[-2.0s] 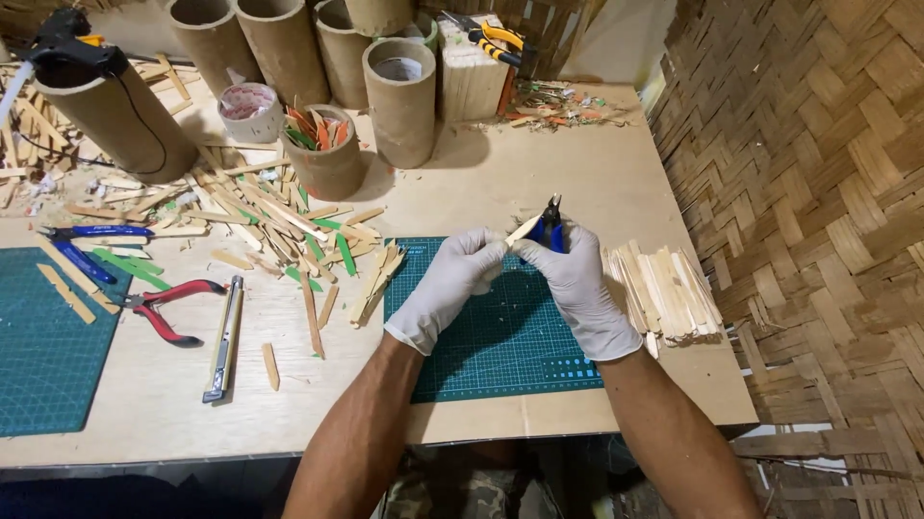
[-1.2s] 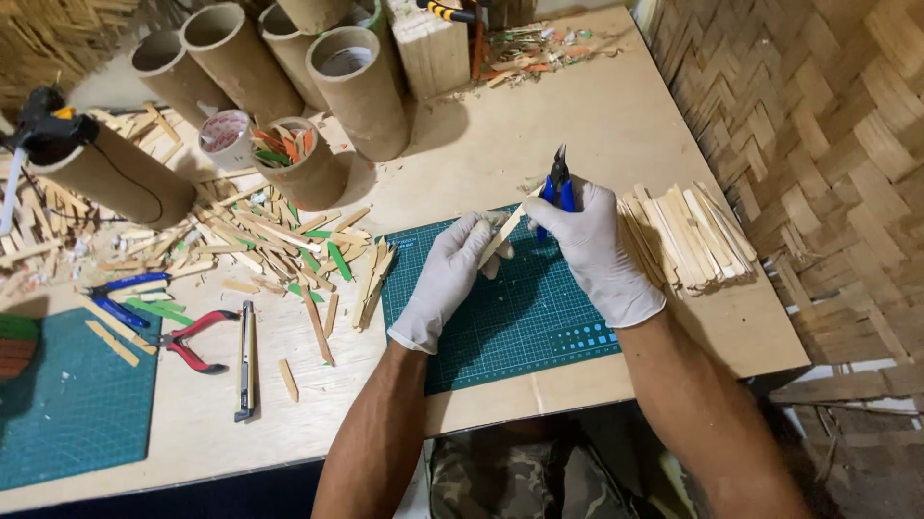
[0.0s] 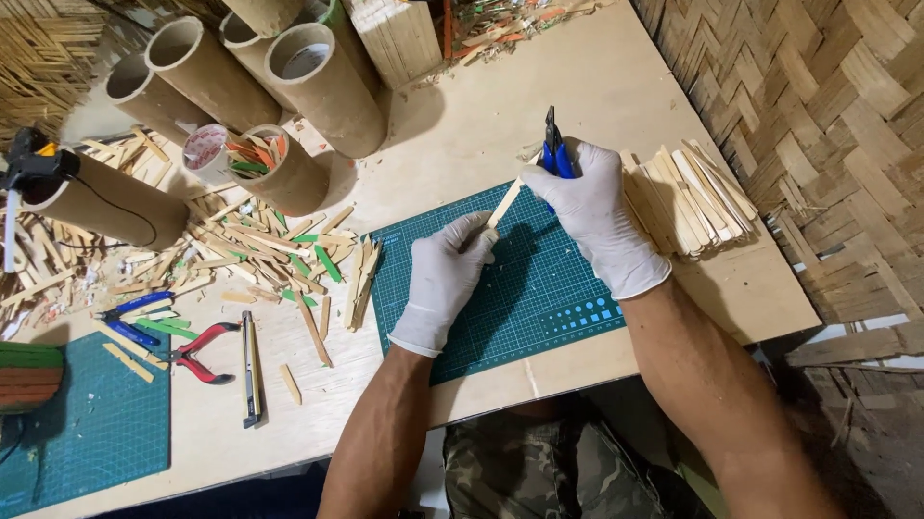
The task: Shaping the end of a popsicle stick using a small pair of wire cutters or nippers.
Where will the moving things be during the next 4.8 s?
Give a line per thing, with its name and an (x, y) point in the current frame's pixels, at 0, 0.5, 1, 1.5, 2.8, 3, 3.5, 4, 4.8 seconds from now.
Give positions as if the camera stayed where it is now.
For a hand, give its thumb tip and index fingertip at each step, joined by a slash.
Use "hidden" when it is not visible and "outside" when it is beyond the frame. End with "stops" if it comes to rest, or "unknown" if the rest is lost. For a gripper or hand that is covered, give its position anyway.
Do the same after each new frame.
blue-handled wire cutters: (553, 153) (551, 152) (551, 151) (544, 156) (508, 222) (506, 225) (503, 227) (503, 223) (532, 225)
pointed, notched popsicle stick: (508, 199) (506, 202) (508, 204) (500, 203) (474, 171) (473, 173) (468, 175) (472, 167) (496, 205)
left hand: (495, 236)/(493, 216) (500, 238)/(499, 223) (499, 234)/(503, 228) (491, 229)/(495, 231) (467, 212)/(471, 201) (469, 214)/(472, 203) (470, 219)/(474, 216) (465, 213)/(474, 208) (481, 234)/(486, 241)
right hand: (517, 166)/(532, 168) (517, 172)/(533, 170) (518, 172)/(532, 172) (505, 177)/(520, 179) (488, 229)/(483, 209) (488, 225)/(488, 228) (487, 224)/(500, 246) (478, 221)/(482, 222) (515, 250)/(517, 229)

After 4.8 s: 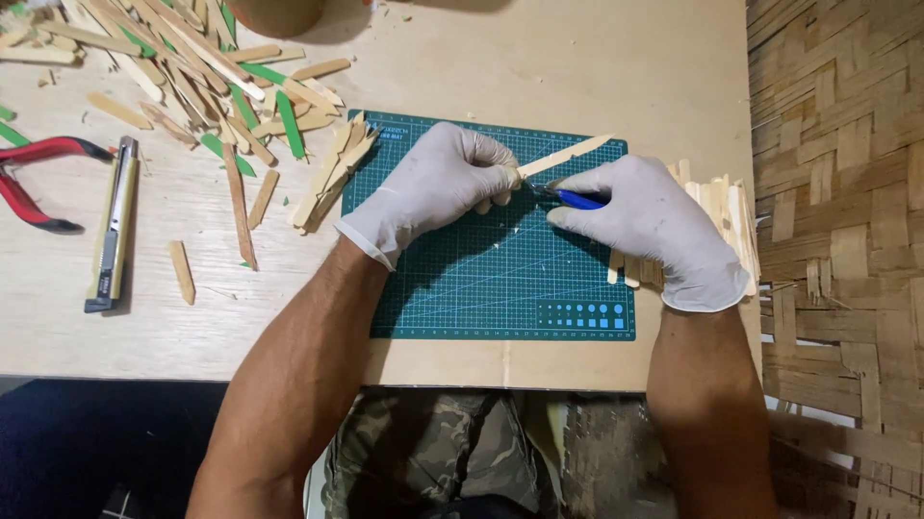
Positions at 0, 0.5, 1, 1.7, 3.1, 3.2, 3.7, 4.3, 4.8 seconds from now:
blue-handled wire cutters: (573, 199) (573, 196) (572, 193) (577, 198) (590, 135) (594, 130) (628, 111) (616, 114) (613, 125)
pointed, notched popsicle stick: (553, 159) (553, 165) (546, 167) (551, 173) (568, 108) (572, 102) (578, 120) (565, 149) (562, 159)
left hand: (516, 184)/(519, 195) (511, 187)/(518, 200) (513, 183)/(511, 198) (513, 185)/(517, 200) (554, 152)/(546, 155) (564, 151)/(552, 156) (560, 163)/(555, 161) (570, 172)/(574, 169) (566, 183)/(566, 174)
right hand: (545, 220)/(548, 194) (545, 221)/(546, 190) (544, 207)/(556, 197) (548, 202)/(583, 214) (525, 146)/(535, 121) (528, 143)/(541, 109) (585, 105)/(596, 112) (570, 119)/(586, 133) (561, 131)/(584, 137)

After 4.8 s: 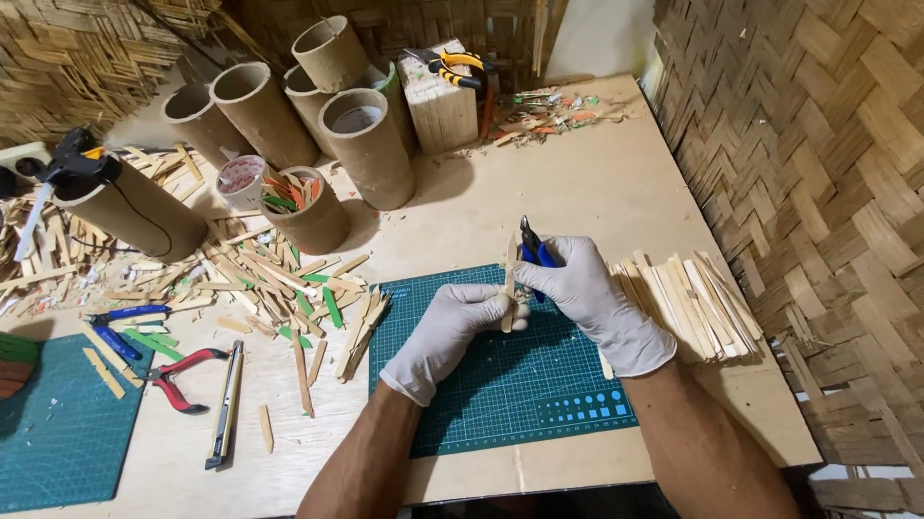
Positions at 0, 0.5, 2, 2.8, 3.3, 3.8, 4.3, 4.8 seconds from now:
blue-handled wire cutters: (534, 252) (515, 279) (547, 258) (548, 268) (544, 272) (518, 276) (509, 284) (509, 287)
pointed, notched popsicle stick: (510, 284) (502, 309) (508, 282) (512, 298) (513, 301) (465, 247) (478, 244) (480, 245)
left hand: (518, 300)/(525, 293) (506, 281)/(498, 271) (486, 300)/(490, 275) (503, 316)/(502, 286) (502, 307)/(503, 312) (463, 259)/(467, 276) (471, 264)/(478, 275) (475, 266)/(480, 277)
right hand: (499, 266)/(516, 266) (491, 295)/(488, 286) (528, 288)/(556, 297) (533, 293)/(536, 293) (530, 298)/(528, 292) (484, 291)/(489, 293) (487, 292)/(487, 274) (485, 292)/(487, 278)

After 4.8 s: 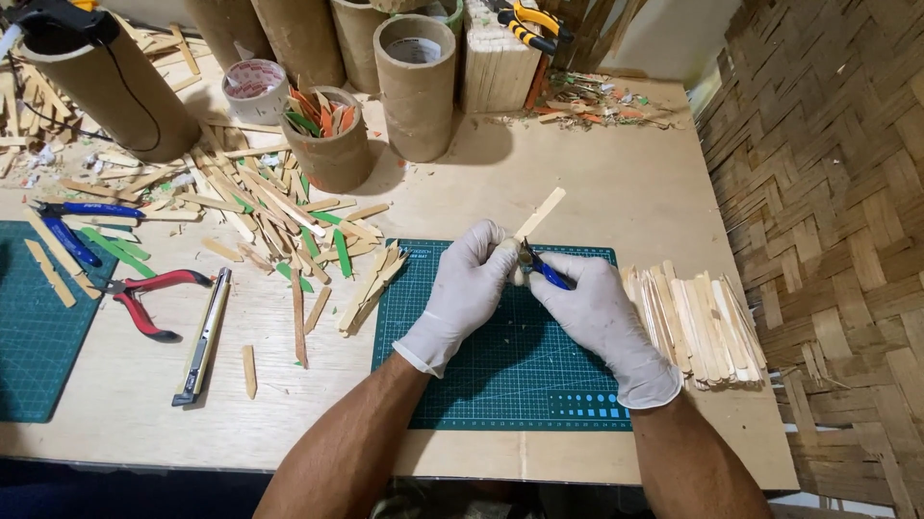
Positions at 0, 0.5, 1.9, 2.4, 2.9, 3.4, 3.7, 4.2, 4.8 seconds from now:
blue-handled wire cutters: (549, 272) (546, 272) (547, 275) (548, 276) (544, 278) (536, 279) (537, 280) (556, 278) (607, 240)
pointed, notched popsicle stick: (531, 222) (529, 221) (526, 223) (526, 225) (524, 226) (521, 228) (522, 229) (530, 225) (552, 250)
left hand: (520, 243)/(524, 256) (521, 243)/(526, 252) (518, 246)/(517, 259) (514, 246)/(517, 259) (516, 248)/(517, 258) (513, 251)/(512, 262) (511, 253)/(511, 265) (517, 244)/(517, 256) (529, 262)/(532, 265)
right hand: (524, 273)/(525, 258) (524, 272)/(521, 281) (525, 257)/(531, 282) (528, 257)/(542, 300) (527, 260)/(533, 294) (519, 270)/(538, 301) (524, 266)/(545, 303) (536, 283)/(556, 304) (561, 239)/(574, 243)

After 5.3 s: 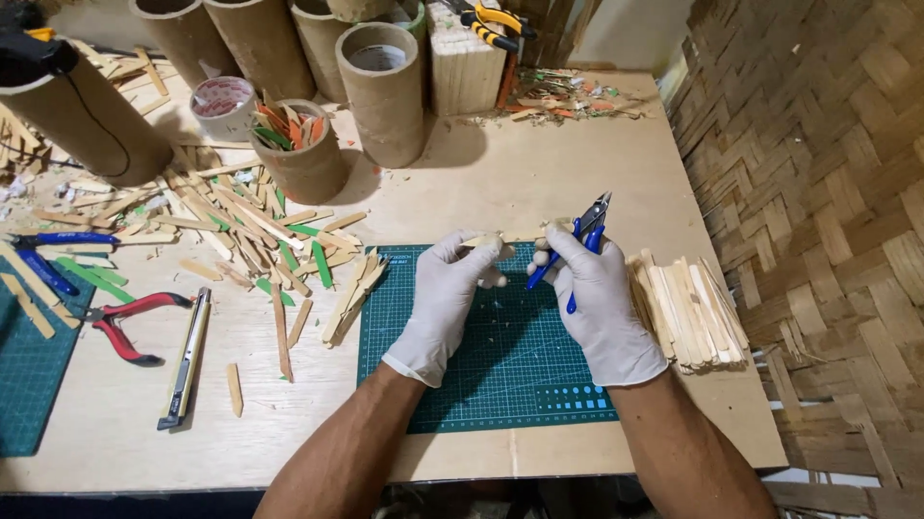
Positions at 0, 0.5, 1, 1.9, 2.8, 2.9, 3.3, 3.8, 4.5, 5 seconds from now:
blue-handled wire cutters: (582, 238) (571, 240) (532, 261) (536, 262) (539, 267) (539, 268) (538, 270) (537, 272) (580, 250) (561, 257)
pointed, notched popsicle stick: (517, 235) (497, 226) (467, 208) (495, 233) (489, 237) (489, 236) (491, 237) (494, 239) (486, 228) (496, 239)
left hand: (501, 240)/(499, 234) (482, 231)/(482, 231) (454, 210)/(456, 211) (481, 233)/(479, 228) (476, 235)/(482, 236) (474, 236)/(479, 236) (472, 235)/(478, 237) (479, 241)/(482, 241) (472, 234)/(468, 232) (485, 240)/(481, 240)
right hand: (543, 224)/(549, 229) (553, 221)/(542, 230) (517, 287)/(506, 269) (515, 287)/(512, 268) (509, 276)/(512, 269) (506, 273)/(512, 269) (503, 271)/(526, 279) (506, 273)/(528, 286) (542, 246)/(557, 232) (537, 245)/(540, 240)

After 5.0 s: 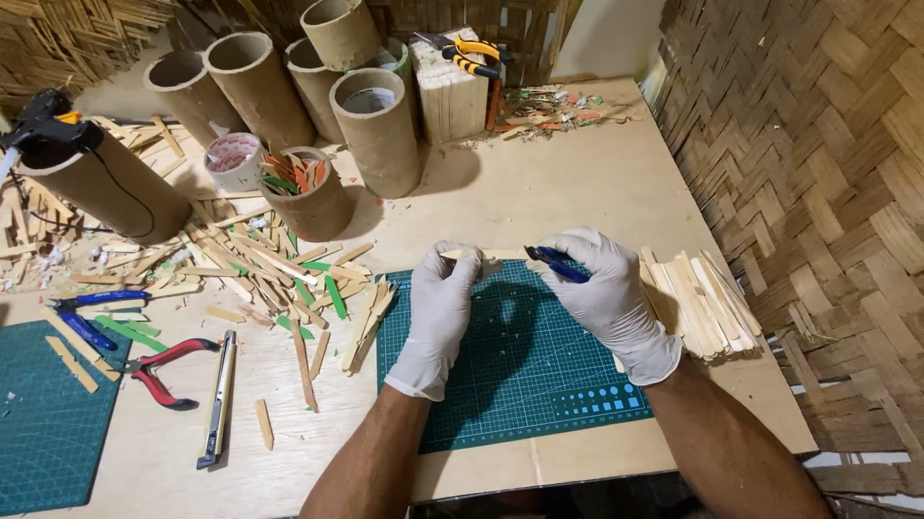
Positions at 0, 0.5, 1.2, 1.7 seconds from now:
blue-handled wire cutters: (560, 264) (560, 243) (563, 237) (560, 233)
pointed, notched popsicle stick: (495, 254) (500, 253) (494, 243) (501, 230)
left hand: (484, 256)/(481, 256) (484, 251)/(482, 252) (489, 255)/(475, 238) (490, 239)/(479, 215)

